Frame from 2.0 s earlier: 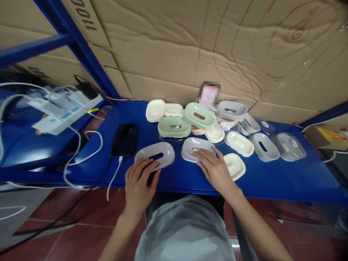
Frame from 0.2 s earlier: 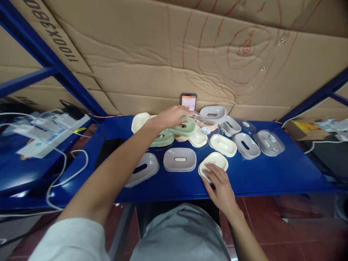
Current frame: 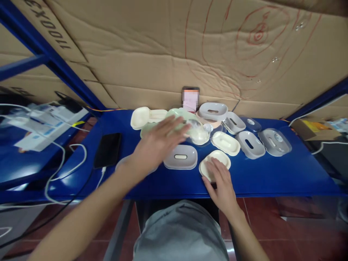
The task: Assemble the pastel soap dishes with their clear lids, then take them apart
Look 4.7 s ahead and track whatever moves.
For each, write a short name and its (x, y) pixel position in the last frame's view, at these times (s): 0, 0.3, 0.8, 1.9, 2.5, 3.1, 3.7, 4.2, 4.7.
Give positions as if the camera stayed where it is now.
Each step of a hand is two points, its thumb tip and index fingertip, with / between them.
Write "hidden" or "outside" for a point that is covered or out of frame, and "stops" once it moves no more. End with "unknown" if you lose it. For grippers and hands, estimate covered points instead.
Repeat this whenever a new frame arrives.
grey slotted soap dish: (123, 164) (123, 164) (123, 164) (123, 164) (123, 164) (129, 165) (171, 171) (170, 174) (175, 173)
grey slotted soap dish: (181, 157) (181, 157) (180, 158) (277, 170) stops
cream soap dish tray: (215, 165) (218, 164) (218, 164) (188, 174) (181, 173) (179, 171) hidden hidden hidden
cream soap dish tray: (226, 144) (226, 144) (226, 144) (226, 144) (223, 147) (212, 162) stops
clear lid with sticker: (196, 131) (180, 155) (178, 156) (278, 168) stops
clear lid with sticker: (211, 128) (211, 128) (211, 128) (211, 128) (211, 128) (211, 128) (211, 128) (211, 130) (215, 144)
left hand: (182, 138)/(190, 126) (174, 166)/(182, 155) (176, 169)/(180, 156) (186, 189)/(190, 183) (175, 187)/(180, 183) (148, 179)/(147, 169) (175, 192)/(179, 181) (171, 188)/(176, 181) (171, 186)/(169, 165)
right hand: (205, 178)/(206, 163) (194, 172)/(197, 152) (193, 169)/(186, 154) (270, 178)/(295, 168) (222, 160)/(221, 154) (202, 186)/(191, 174) (190, 186)/(183, 171) (209, 145)/(209, 132) (216, 160)/(217, 144)

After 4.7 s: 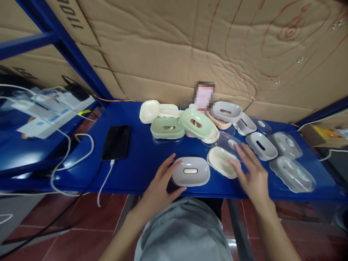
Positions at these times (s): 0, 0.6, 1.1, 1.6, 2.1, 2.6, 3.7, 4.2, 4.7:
grey slotted soap dish: (191, 171) (189, 174) (190, 174) (192, 178) (319, 136) (315, 152) stops
green slotted soap dish: (197, 124) (197, 124) (197, 124) (197, 124) (197, 124) (197, 124) (212, 167) (220, 167) (212, 168)
cream soap dish tray: (223, 162) (223, 162) (223, 162) (223, 162) (223, 162) (223, 162) (220, 176) hidden hidden
clear lid with sticker: (231, 144) (190, 171) (191, 172) (193, 176) (320, 133) (315, 150) stops
left hand: (181, 184)/(181, 162) (182, 186)/(181, 166) (182, 186)/(182, 166) (183, 191)/(182, 167) (182, 186)/(186, 170) (183, 183)/(187, 174) (221, 184)/(224, 167) (205, 178)/(210, 169) (180, 159)/(187, 152)
right hand: (229, 161)/(233, 144) (201, 187)/(195, 173) (201, 187)/(195, 175) (201, 191)/(197, 173) (309, 141)/(327, 132) (308, 154)/(308, 148) (219, 181)/(222, 163) (216, 180)/(217, 162) (213, 181)/(211, 164)

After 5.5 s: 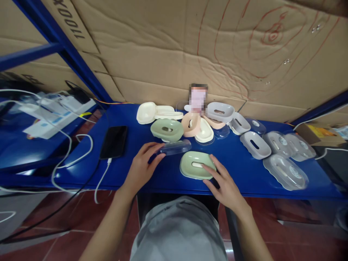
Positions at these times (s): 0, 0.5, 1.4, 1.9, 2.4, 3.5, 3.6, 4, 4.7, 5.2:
green slotted soap dish: (198, 165) (198, 164) (200, 163) (201, 162) (223, 153) (226, 152) stops
green slotted soap dish: (167, 130) (167, 130) (167, 130) (167, 130) (162, 141) (199, 160) (192, 164) (191, 169) (191, 159) (191, 159)
clear lid with sticker: (175, 148) (198, 161) (200, 160) (201, 160) (223, 151) (226, 150) stops
left hand: (165, 155)/(166, 145) (188, 176)/(191, 159) (190, 172)/(194, 159) (191, 170)/(196, 158) (169, 158)/(175, 146) (182, 180)/(191, 173) (181, 179)/(187, 168) (179, 180)/(186, 169) (177, 137)/(184, 128) (179, 110)/(181, 107)
right hand: (206, 180)/(204, 163) (206, 177)/(209, 158) (205, 178)/(211, 158) (207, 177)/(213, 160) (228, 166)/(235, 150) (202, 175)/(200, 164) (194, 179)/(194, 166) (191, 188)/(188, 175) (201, 176)/(193, 161) (198, 177)/(193, 161)

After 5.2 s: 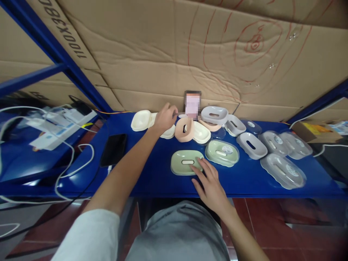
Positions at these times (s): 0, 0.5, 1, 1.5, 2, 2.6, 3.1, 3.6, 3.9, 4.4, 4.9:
grey slotted soap dish: (252, 145) (252, 145) (252, 145) (252, 145) (252, 145) (252, 145) (252, 145) (252, 145) (249, 147) (199, 173) (194, 173)
green slotted soap dish: (222, 154) (222, 154) (222, 154) (222, 154) (222, 154) (222, 154) (222, 155) (177, 170) (171, 169) (158, 164) (158, 164)
green slotted soap dish: (188, 162) (187, 162) (187, 162) (187, 162) (185, 165) (189, 169) (184, 170) (139, 159) (136, 148) stops
clear lid with sticker: (222, 152) (222, 152) (222, 152) (222, 152) (222, 152) (222, 152) (223, 153) (178, 168) (172, 167) (158, 162) (158, 162)
clear lid with sticker: (184, 116) (187, 161) (190, 169) (188, 166) (185, 162) (189, 167) (184, 167) (138, 157) (136, 146) stops
left hand: (175, 116)/(178, 113) (169, 159)/(173, 158) (180, 178)/(185, 164) (182, 180)/(184, 162) (179, 175)/(180, 160) (183, 181)/(183, 165) (177, 180)/(178, 166) (143, 170)/(140, 157) (174, 184)/(181, 176) (190, 189)/(201, 180) (195, 189)/(203, 182)
right hand: (195, 180)/(190, 165) (195, 180)/(204, 159) (197, 180)/(201, 157) (194, 182)/(198, 154) (193, 176)/(195, 157) (200, 183)/(200, 164) (219, 166)/(224, 148) (199, 172)/(205, 149) (233, 156)/(237, 150) (213, 145)/(207, 138) (208, 149)/(210, 147)

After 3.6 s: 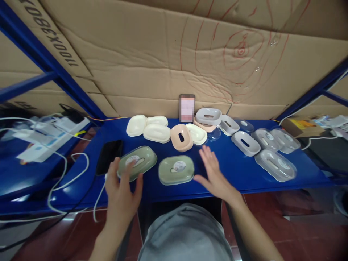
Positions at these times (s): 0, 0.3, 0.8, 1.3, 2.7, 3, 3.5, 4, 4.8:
grey slotted soap dish: (246, 144) (243, 144) (198, 172) (192, 172) (202, 170) (199, 170) (195, 170) (195, 170) (197, 174)
green slotted soap dish: (176, 171) (170, 171) (155, 167) stops
green slotted soap dish: (136, 163) (133, 153) stops
clear lid with sticker: (177, 169) (171, 169) (156, 165) stops
clear lid with sticker: (135, 161) (133, 151) stops
clear lid with sticker: hidden hidden hidden hidden (202, 141) (202, 141) (217, 153) (208, 146) (200, 173)
left hand: (142, 174)/(138, 161) (174, 185)/(181, 177) (190, 189)/(201, 179) (195, 188)/(202, 180) (199, 187)/(203, 177) (195, 187)/(200, 177) (192, 186)/(197, 178) (192, 185)/(191, 168) (195, 188)/(190, 164)
right hand: (197, 171)/(202, 148) (230, 153)/(233, 147) (209, 144)/(203, 138) (205, 149)/(207, 147) (218, 182)/(213, 171) (217, 167)/(211, 158) (233, 150)/(232, 145) (223, 155)/(221, 146) (213, 188)/(203, 176)

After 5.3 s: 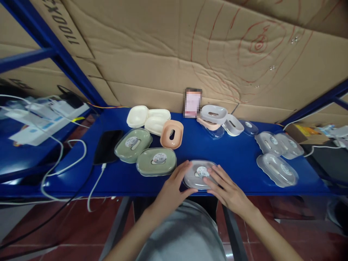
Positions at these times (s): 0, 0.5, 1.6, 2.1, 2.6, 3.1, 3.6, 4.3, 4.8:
grey slotted soap dish: (200, 175) (204, 179) (200, 144) (199, 139) stops
peach slotted soap dish: (172, 134) (172, 134) (171, 130) (212, 139) (233, 164) (210, 168) (201, 169) stops
cream soap dish tray: (157, 123) (157, 123) (157, 123) (157, 123) (181, 132) (195, 179) hidden hidden hidden
clear lid with sticker: (201, 173) (204, 176) (200, 142) (199, 136) stops
clear lid with sticker: hidden hidden hidden hidden hidden hidden hidden (238, 129) (219, 165)
left hand: (193, 188)/(192, 163) (196, 193)/(197, 172) (180, 139)/(180, 138) (180, 143)/(184, 141) (176, 146)/(178, 145) (197, 183)/(201, 175) (194, 182)/(197, 173) (194, 182)/(197, 174) (191, 183)/(193, 166)
right hand: (211, 189)/(204, 179) (215, 190)/(207, 186) (198, 156)/(197, 142) (210, 151)/(210, 144) (226, 173)/(228, 164) (211, 183)/(206, 170) (204, 183)/(196, 172) (239, 127)/(239, 128) (229, 176)/(230, 166)

